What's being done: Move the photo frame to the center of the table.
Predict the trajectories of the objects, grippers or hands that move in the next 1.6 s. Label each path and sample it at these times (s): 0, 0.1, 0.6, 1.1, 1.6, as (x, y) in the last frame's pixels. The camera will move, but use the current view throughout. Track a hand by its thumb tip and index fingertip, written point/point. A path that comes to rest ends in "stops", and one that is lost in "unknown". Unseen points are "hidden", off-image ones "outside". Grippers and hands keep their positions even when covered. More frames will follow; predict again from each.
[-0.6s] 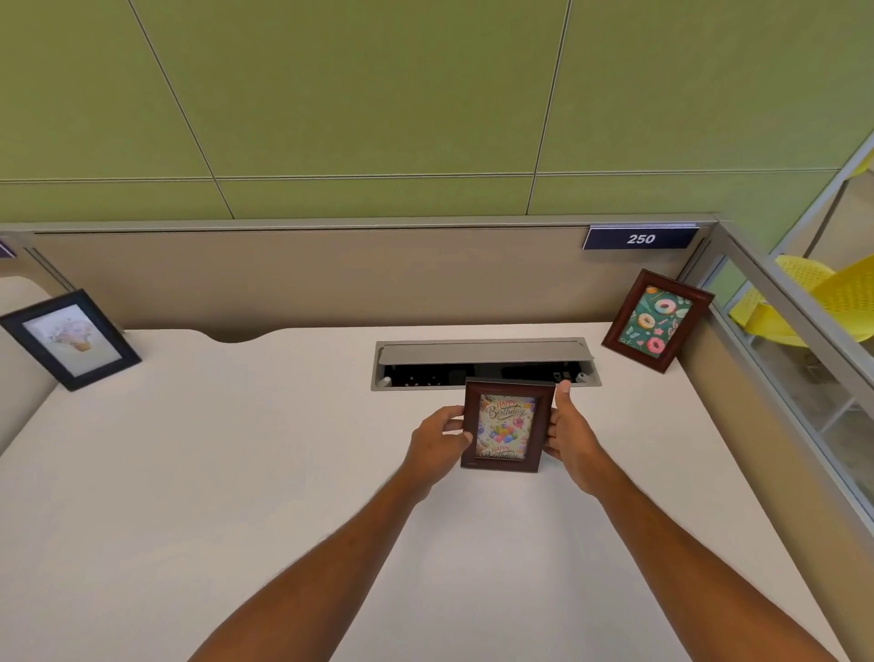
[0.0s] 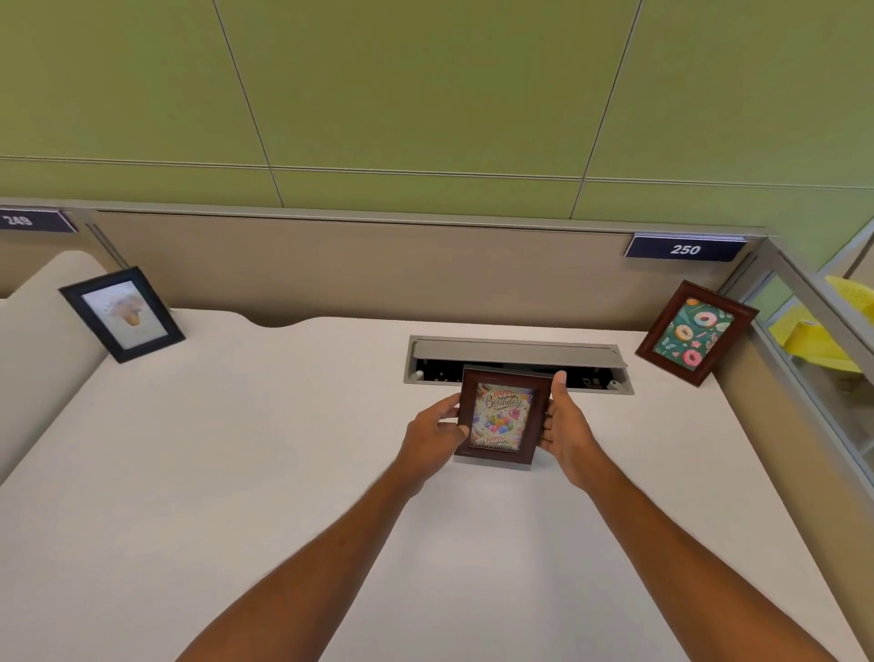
brown photo frame with birthday picture: (501, 416) (474, 410) (378, 354) (353, 318) (361, 314)
left hand: (458, 423)/(461, 394) (435, 419)/(438, 389) (333, 367)/(341, 335) (313, 330)/(322, 305) (322, 324)/(330, 303)
right hand: (550, 375)/(523, 393) (525, 367)/(501, 388) (419, 306)/(399, 333) (387, 277)/(376, 301) (394, 275)/(383, 301)

